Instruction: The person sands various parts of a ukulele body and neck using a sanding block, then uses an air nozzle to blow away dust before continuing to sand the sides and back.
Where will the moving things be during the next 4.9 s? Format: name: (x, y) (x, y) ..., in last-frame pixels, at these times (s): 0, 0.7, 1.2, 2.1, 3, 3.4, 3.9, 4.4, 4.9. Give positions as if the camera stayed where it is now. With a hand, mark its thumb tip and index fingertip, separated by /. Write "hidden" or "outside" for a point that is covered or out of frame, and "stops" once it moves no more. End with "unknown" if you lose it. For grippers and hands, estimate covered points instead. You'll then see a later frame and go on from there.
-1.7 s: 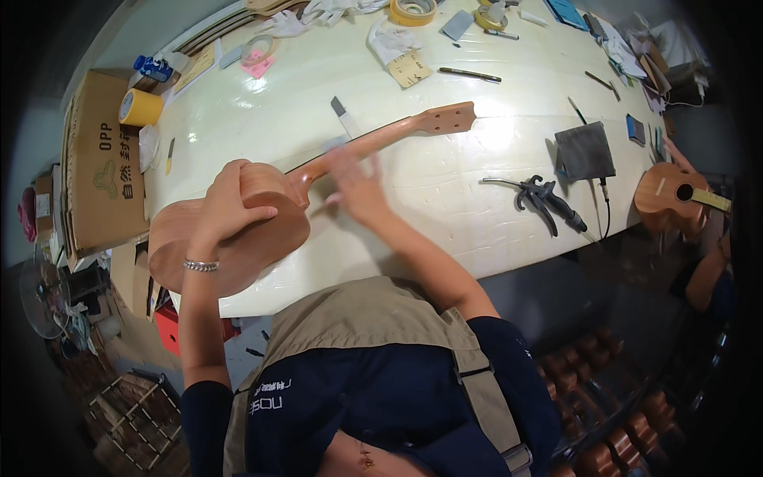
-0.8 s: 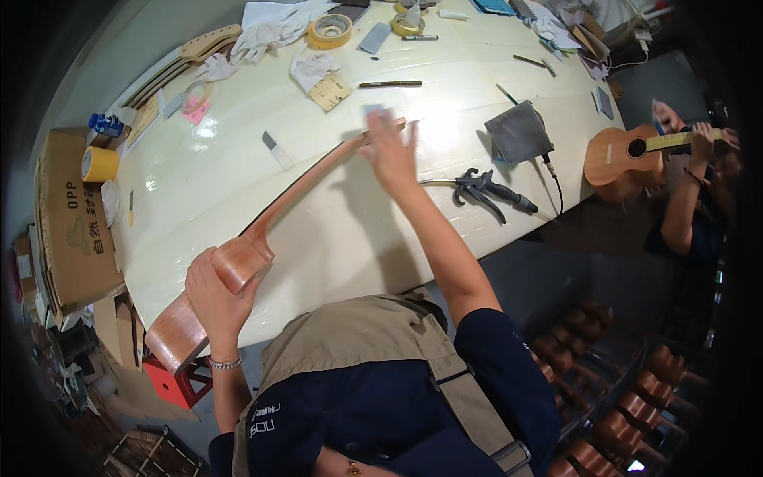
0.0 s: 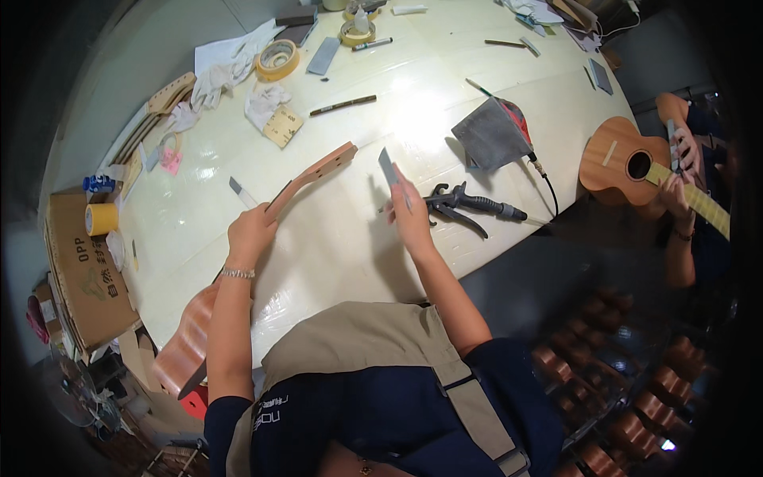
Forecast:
wooden ukulele: (205, 312) (207, 306) (187, 319) (225, 335) (226, 334) (225, 333) (226, 332) (216, 364) (287, 424)
gray-blue sanding pad: (389, 171) (302, 205) (281, 239) (329, 204) (337, 216) (311, 219) (337, 131) (332, 138) (332, 138)
black air blow gun: (465, 205) (465, 205) (465, 205) (465, 205) (465, 205) (465, 205) (465, 205) (459, 211) (293, 409)
left hand: (273, 224)/(267, 217) (214, 300)/(213, 296) (196, 311)/(193, 291) (269, 294)/(265, 268) (271, 296)/(267, 268) (271, 296)/(266, 269) (284, 285)/(266, 269) (253, 314)/(233, 310) (273, 417)/(272, 417)
right hand: (395, 183)/(394, 163) (319, 259)/(309, 211) (294, 295)/(276, 251) (317, 248)/(318, 213) (332, 259)/(327, 223) (309, 263)/(308, 225) (331, 159)/(352, 117) (460, 231)/(472, 203) (320, 402)/(314, 395)

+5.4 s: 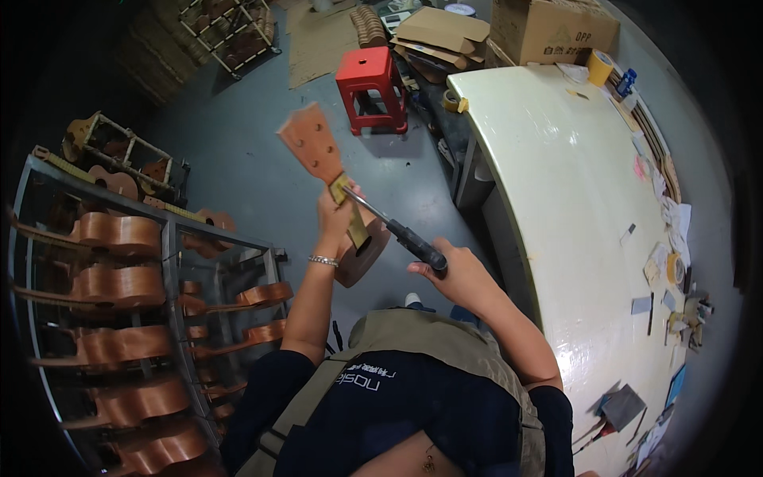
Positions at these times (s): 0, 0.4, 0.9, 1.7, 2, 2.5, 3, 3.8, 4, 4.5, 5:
wooden ukulele: (353, 227) (320, 224) (346, 217) (338, 204) (321, 182) (337, 187) (326, 183) (303, 210) (311, 219) (346, 210) (404, 215)
black air blow gun: (411, 242) (445, 262) (447, 254) (440, 263) (462, 267) (472, 283) (453, 244) (438, 276) (468, 285) (423, 249) (458, 275)
left hand: (353, 189)/(351, 185) (239, 196)/(260, 193) (211, 223)/(240, 207) (183, 239)/(215, 214) (186, 195)/(191, 174) (199, 166)/(192, 161) (174, 178)/(145, 158) (179, 160)/(196, 182) (167, 171)/(185, 191) (270, 136)/(282, 143) (281, 102)/(302, 119)
right hand: (413, 269)/(439, 264) (440, 275)/(452, 290) (434, 266)/(451, 280) (434, 285)/(445, 292) (448, 286)/(463, 297) (464, 295)/(473, 308) (451, 258)/(458, 270) (437, 290)/(448, 296) (461, 292)/(470, 302) (410, 275)/(428, 260) (445, 302)/(459, 292)

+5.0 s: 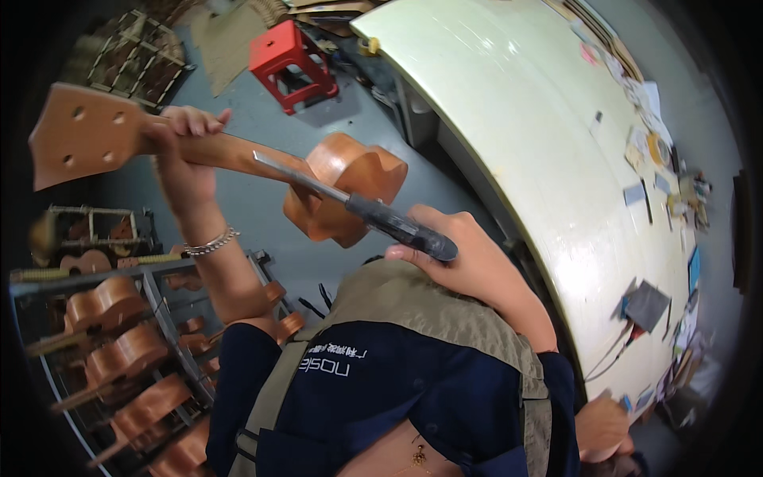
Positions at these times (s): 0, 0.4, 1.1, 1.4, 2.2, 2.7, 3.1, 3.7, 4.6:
wooden ukulele: (316, 179) (417, 69) (547, 55) (554, 42) (556, 98) (560, 102) (564, 102) (571, 101) (571, 105)
black air blow gun: (393, 223) (610, 263) (610, 270) (610, 270) (610, 270) (610, 270) (610, 270) (610, 270) hidden
yellow sandpaper piece: (633, 155) (633, 155) (633, 155) (634, 157) (586, 143) (585, 149) (588, 150) (587, 146) (585, 141)
right hand: (396, 256)/(413, 239) (604, 262)/(600, 270) (623, 194)/(631, 195) (628, 168)/(631, 161) (556, 156)/(564, 137) (547, 156)/(570, 139) (553, 156)/(571, 137) stops

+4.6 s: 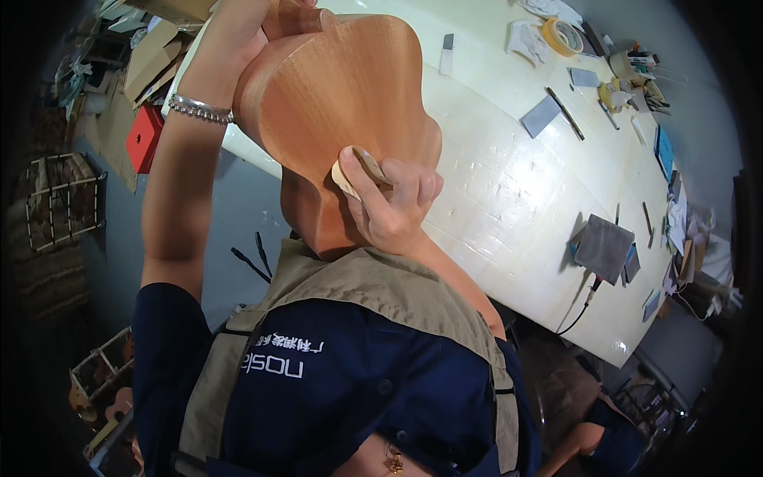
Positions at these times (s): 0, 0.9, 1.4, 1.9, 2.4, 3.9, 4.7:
yellow sandpaper piece: (356, 173) (363, 185) (363, 178) (363, 181) (375, 200) (370, 204) (380, 209)
right hand: (350, 184)/(346, 158) (351, 196)/(348, 176) (351, 189)/(348, 167) (356, 189)/(351, 170) (368, 201)/(360, 183) (367, 201)/(352, 183) (361, 201)/(351, 182)

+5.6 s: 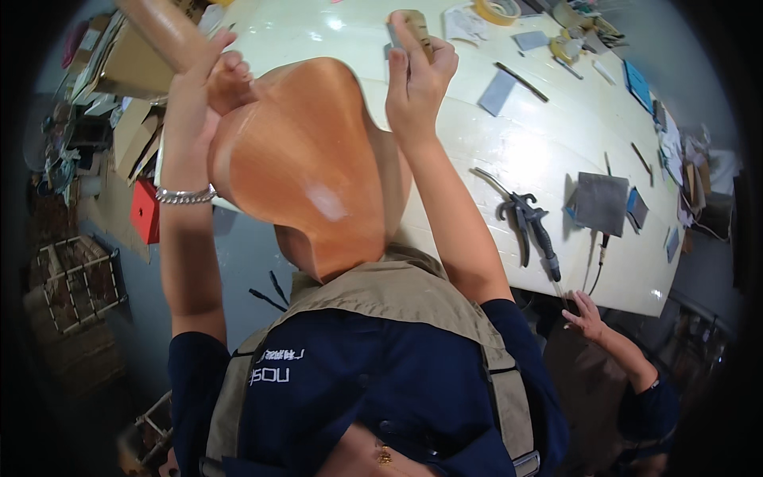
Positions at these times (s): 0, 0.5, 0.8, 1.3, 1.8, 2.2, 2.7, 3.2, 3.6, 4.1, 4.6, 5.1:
wooden ukulele: (296, 155) (242, 131) (243, 133) (235, 138) (235, 140) (236, 140) (239, 142) (252, 172) (261, 185) (263, 190) (267, 157) (277, 150)
gray-blue sanding pad: (497, 92) (497, 92) (497, 92) (497, 92) (497, 92) (497, 92) (497, 92) (497, 92) (497, 92) (497, 92) (503, 80) (298, 212)
black air blow gun: (531, 224) (528, 230) (429, 226) (413, 211) (415, 210) (415, 213) (421, 217) (513, 176) (507, 179) stops
yellow sandpaper piece: (411, 32) (444, 80) stops
left hand: (223, 39)/(231, 42) (126, 98)/(134, 96) (129, 101)/(139, 98) (123, 111)/(134, 108) (121, 116)/(132, 112) (123, 117)/(133, 113) (124, 117)/(133, 113) (132, 148)/(142, 140) (146, 162)/(156, 158) (147, 159)/(157, 153) (181, 91)/(188, 91) (196, 73)/(203, 74)
right hand: (368, 72)/(391, 34) (515, 243)/(543, 232) (435, 252)/(459, 227) (423, 237)/(439, 212) (426, 235)/(441, 212) (432, 236)/(445, 211) (436, 243)/(449, 217) (500, 201)/(524, 193) (352, 249)/(333, 212) (401, 171)/(405, 150) (493, 92)/(504, 88) (322, 218)/(304, 206)

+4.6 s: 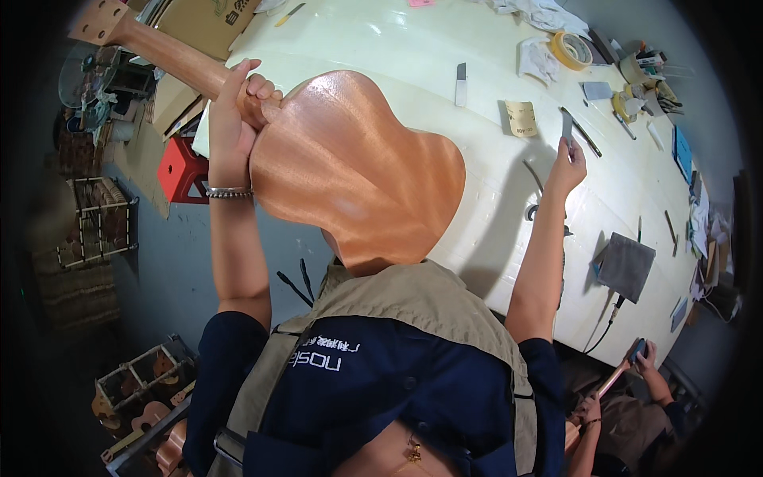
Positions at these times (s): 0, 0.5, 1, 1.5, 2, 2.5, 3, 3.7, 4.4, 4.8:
wooden ukulele: (328, 155) (341, 152) (345, 156) (347, 157) (352, 161) (360, 159) (361, 159) (347, 172) (329, 165) (293, 126)
gray-blue sanding pad: (566, 129) (356, 225) (361, 233) (360, 222) (383, 247) (355, 225) (388, 241) (498, 92) (531, 97) (531, 97)
black air blow gun: (536, 215) (536, 215) (536, 215) (536, 215) (536, 215) (536, 215) (536, 215) (536, 215) (536, 215) (515, 235)
left hand: (249, 64)/(255, 65) (270, 50)/(277, 52) (276, 50)/(283, 53) (275, 53)/(283, 56) (278, 54)/(283, 56) (287, 49)/(292, 50) (282, 51)/(293, 51) (244, 84)/(251, 92) (211, 105)/(224, 103) (182, 75)/(192, 66)
right hand: (554, 138)/(564, 136) (373, 232)/(360, 218) (372, 231)/(363, 221) (379, 230)/(365, 218) (384, 238)/(373, 232) (376, 235)/(365, 224) (397, 234)/(385, 226) (510, 102)/(508, 96) (545, 174)/(578, 174) (499, 253)/(522, 250)

